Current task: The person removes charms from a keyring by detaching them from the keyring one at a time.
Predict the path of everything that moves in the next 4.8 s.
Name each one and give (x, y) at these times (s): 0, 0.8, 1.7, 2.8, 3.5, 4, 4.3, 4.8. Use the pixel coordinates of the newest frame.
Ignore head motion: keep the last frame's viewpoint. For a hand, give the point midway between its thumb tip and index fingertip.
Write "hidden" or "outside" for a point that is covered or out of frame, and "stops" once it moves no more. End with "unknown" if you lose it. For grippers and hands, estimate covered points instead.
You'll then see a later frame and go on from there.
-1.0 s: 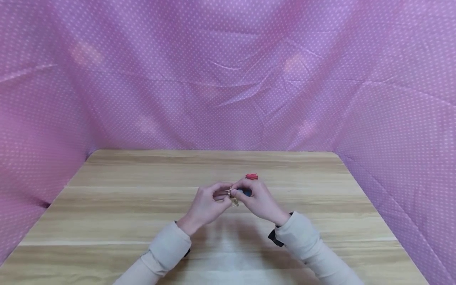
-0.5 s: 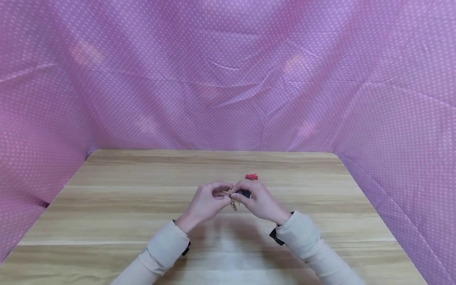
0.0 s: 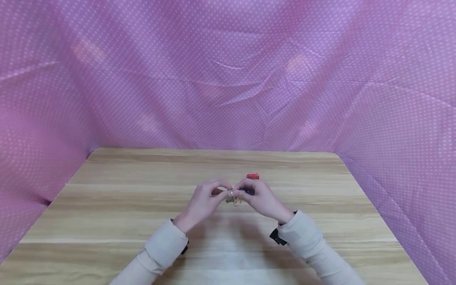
metal keyring with keys: (230, 196) (229, 190) (229, 186) (230, 190) (231, 188) (230, 186) (231, 190) (230, 193)
left hand: (229, 191) (224, 187) (223, 183) (227, 186) (226, 183) (226, 182) (227, 184) (226, 188)

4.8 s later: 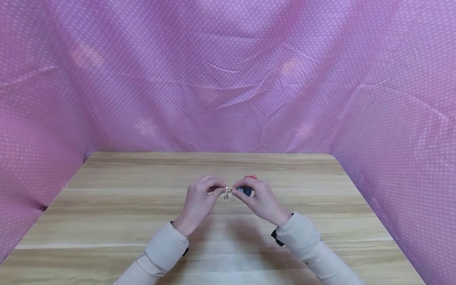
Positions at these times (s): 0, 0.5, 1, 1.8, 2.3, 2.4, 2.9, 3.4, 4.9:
metal keyring with keys: (227, 192) (224, 187) (221, 185) (225, 187) (225, 187) (224, 187) (221, 183) (222, 184) (220, 178)
dark blue charm with gold clasp: (243, 192) (241, 187) (240, 185) (240, 186) (240, 186) (239, 186) (238, 182) (239, 184) (243, 188)
left hand: (223, 187) (220, 183) (218, 180) (221, 182) (221, 182) (220, 182) (217, 177) (218, 178) (217, 172)
right hand: (229, 190) (227, 186) (226, 183) (226, 185) (227, 185) (226, 185) (225, 182) (225, 183) (234, 186)

